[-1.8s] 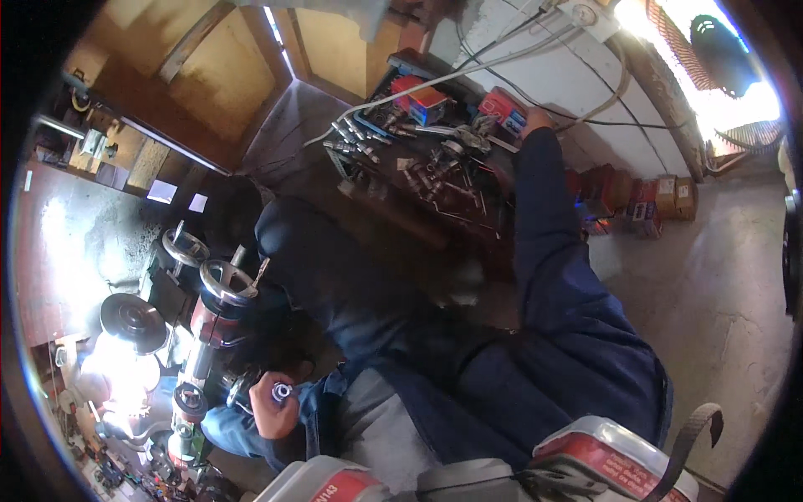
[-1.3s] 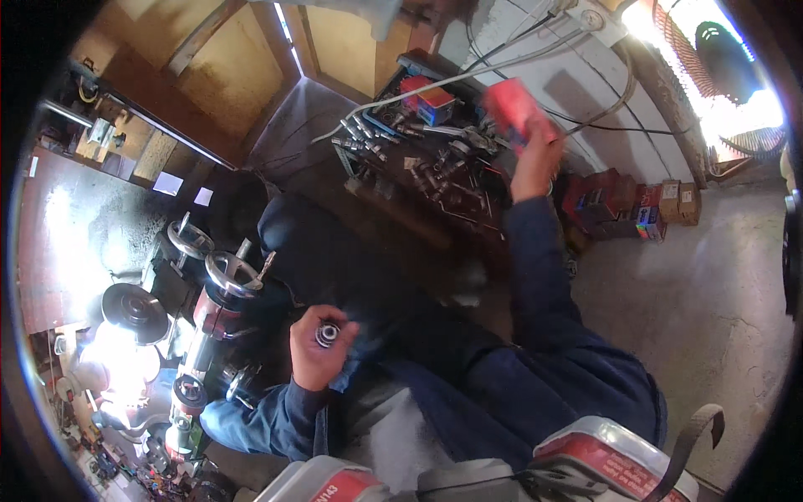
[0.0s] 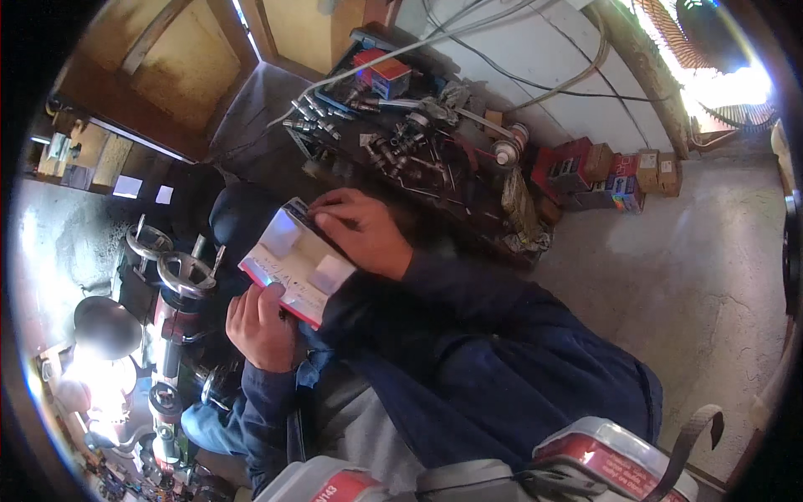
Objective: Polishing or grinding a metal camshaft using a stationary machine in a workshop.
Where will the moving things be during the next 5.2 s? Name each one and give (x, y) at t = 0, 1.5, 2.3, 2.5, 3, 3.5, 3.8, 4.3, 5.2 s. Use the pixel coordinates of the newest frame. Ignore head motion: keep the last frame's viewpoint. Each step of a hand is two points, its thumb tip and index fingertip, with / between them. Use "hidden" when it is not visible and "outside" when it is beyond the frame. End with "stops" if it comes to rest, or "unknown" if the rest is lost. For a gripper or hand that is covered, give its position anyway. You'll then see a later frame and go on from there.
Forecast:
red holographic parts box: (296, 267) (316, 233) (301, 281) (295, 279) (297, 265) (240, 265) (234, 261) (247, 130) (758, 279)
left hand: (284, 300)/(274, 284) (240, 286)/(212, 268) (312, 275)/(264, 245) (297, 274)/(270, 245) (289, 262)/(266, 231) (248, 268)/(225, 221) (226, 236)/(206, 222) (164, 162)/(171, 142) (217, 216)/(201, 193)
right hand: (320, 222)/(314, 212) (341, 225)/(322, 203) (311, 250)/(289, 217) (309, 254)/(288, 218) (298, 254)/(309, 193) (263, 294)/(273, 181) (255, 313)/(254, 196) (292, 112)/(223, 148) (753, 324)/(764, 293)

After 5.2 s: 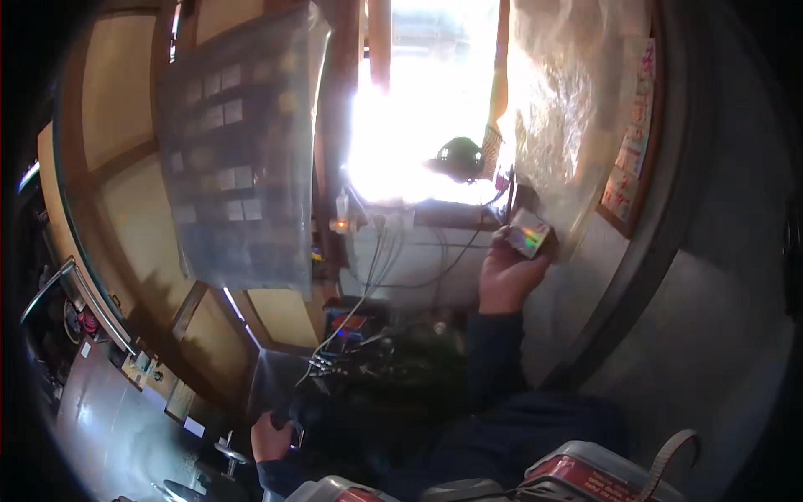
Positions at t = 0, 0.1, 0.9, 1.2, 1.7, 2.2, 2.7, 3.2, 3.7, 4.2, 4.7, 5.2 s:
red holographic parts box: (528, 231) (506, 211) (505, 66) outside outside hidden hidden hidden hidden hidden hidden hidden
red holographic parts box: (349, 326) (349, 326) (349, 326) (349, 326) (349, 326) (349, 326) (353, 323) (407, 323) (380, 309) (358, 313) (345, 303) (315, 289)
translucent yellowish plastic cover sheet: (562, 113) (569, 97) (456, 55) (506, 65) (525, 67) (534, 153) stops
left hand: (293, 421)/(275, 412) (292, 420)/(275, 411) (293, 411)/(274, 400) (291, 411)/(275, 401) (294, 415)/(276, 405) (271, 416)/(254, 405) outside outside outside outside outside outside
right hand: (553, 238)/(543, 225) (533, 213)/(518, 199) (496, 78)/(490, 69) outside outside (468, 264)/(488, 254) (360, 334)/(369, 312) (430, 311)/(420, 309) (389, 299)/(364, 301) (363, 296)/(341, 298) (348, 281)/(327, 287) (319, 269)/(296, 273)

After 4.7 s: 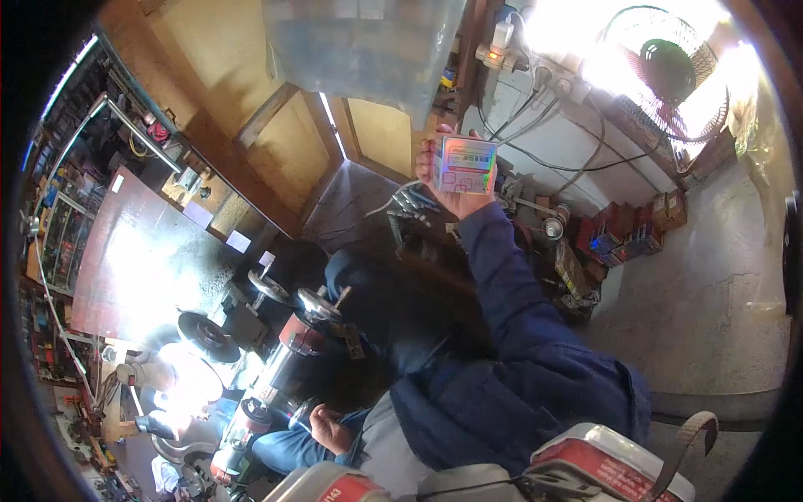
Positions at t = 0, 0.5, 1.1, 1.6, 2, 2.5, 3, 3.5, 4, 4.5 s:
red holographic parts box: (465, 166) (432, 133) (408, 126) (373, 156) (415, 246) (461, 177) stops
translucent yellowish plastic cover sheet: (763, 163) (763, 163) (763, 163) (763, 163) (763, 163) (763, 163) (763, 163) hidden (742, 79) hidden
left hand: (320, 409)/(325, 406) (317, 413)/(331, 416) (313, 412)/(323, 406) (314, 419)/(298, 405) (316, 424)/(304, 410) (321, 413)/(316, 404) (320, 412)/(314, 396) (315, 354)/(321, 339) (365, 226)/(378, 213) (356, 212)/(359, 208)
right hand: (474, 130)/(444, 129) (442, 102)/(406, 99) (414, 86)/(373, 89) (405, 132)/(368, 137) (434, 229)/(433, 237) (460, 176)/(474, 165) (548, 178)/(554, 169) (722, 248)/(740, 297) (672, 88)/(685, 80) (672, 65)/(662, 52)

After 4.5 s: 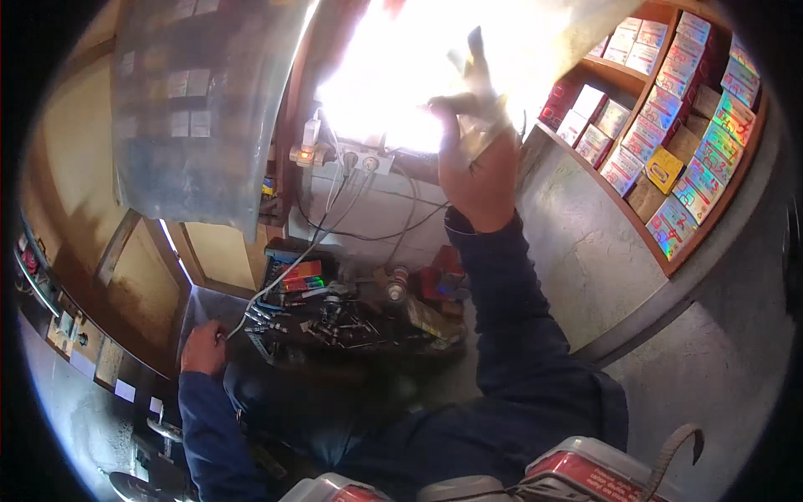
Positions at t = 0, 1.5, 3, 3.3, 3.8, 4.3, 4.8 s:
red holographic parts box: hidden hidden hidden hidden (464, 140) (235, 387) (238, 424)
translucent yellowish plastic cover sheet: (527, 44) (582, 44) (629, 57) (636, 68) (605, 77) hidden hidden
left hand: (216, 339)/(217, 334) (214, 356)/(209, 345) (220, 335)/(219, 326) (222, 335)/(219, 326) (219, 320)/(215, 311) (198, 386)/(225, 345) (204, 459)/(199, 408)
right hand: (451, 115)/(440, 108) (434, 96)/(445, 80) (550, 68)/(562, 43) (555, 83)/(571, 58) (465, 176)/(504, 142) (294, 416)/(280, 383) (276, 436)/(246, 389)

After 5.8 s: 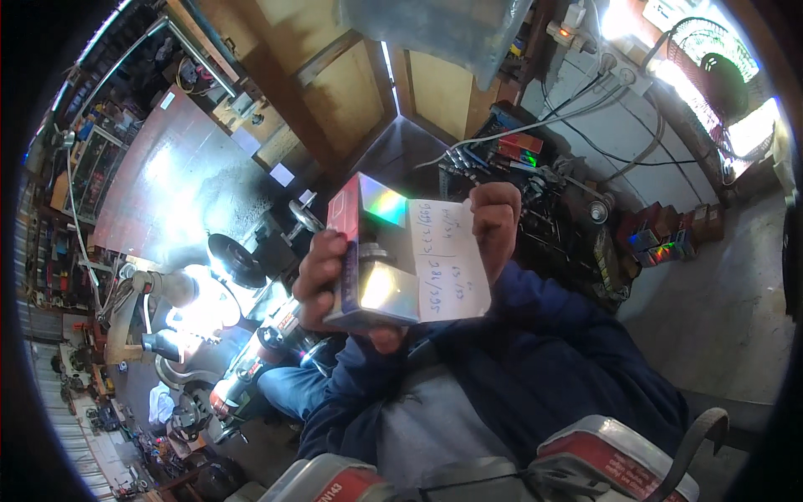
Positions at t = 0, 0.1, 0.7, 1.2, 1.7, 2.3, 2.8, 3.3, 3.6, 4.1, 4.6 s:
red holographic parts box: (395, 257) (406, 256) (439, 226) (385, 222) (376, 221) (376, 223) (379, 224) (431, 235) (398, 200) (643, 218) (622, 253)
short metal camshaft: (373, 251) (385, 256) (426, 247) (386, 231) (380, 232) (380, 241) (382, 239) (447, 252) (477, 258) (608, 237) (529, 197)
left hand: (389, 339)/(318, 289) (413, 345)/(334, 307) (345, 242)/(405, 201) (324, 248)/(355, 203) (317, 263)/(339, 213) (315, 272)/(331, 222) (332, 269)/(337, 224) (451, 250)/(417, 208) (367, 200)/(358, 190) (446, 250)/(434, 218) (454, 297)/(454, 276)
right hand: (441, 222)/(474, 221) (443, 216)/(478, 212) (466, 175)/(503, 160) (484, 171)/(460, 148) (468, 189)/(446, 146) (467, 195)/(449, 144) (461, 209)/(439, 168) (446, 229)/(426, 238) (476, 220)/(445, 220) (627, 221)/(623, 231) (539, 185)/(542, 185)

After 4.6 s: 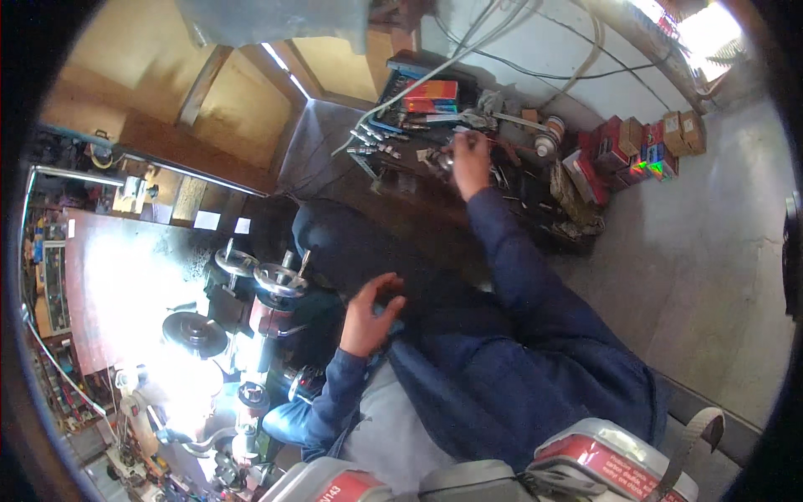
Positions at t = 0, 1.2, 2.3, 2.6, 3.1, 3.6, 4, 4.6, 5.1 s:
short metal camshaft: (452, 153) (425, 140) stops
left hand: (398, 300)/(391, 277) (369, 335)/(360, 320) (352, 325)/(360, 334) (354, 333)/(363, 337) (345, 374)/(343, 377) (338, 390)/(337, 393) (346, 412)/(331, 409) (346, 416)/(323, 419) (346, 418)/(317, 422)
right hand: (460, 134)/(465, 132) (435, 101)/(435, 81) (449, 172)/(460, 164) (442, 163)/(455, 162) (440, 153)/(447, 142) (436, 148)/(433, 142) (370, 251)/(380, 224) (352, 282)/(349, 225) (343, 283)/(331, 233)

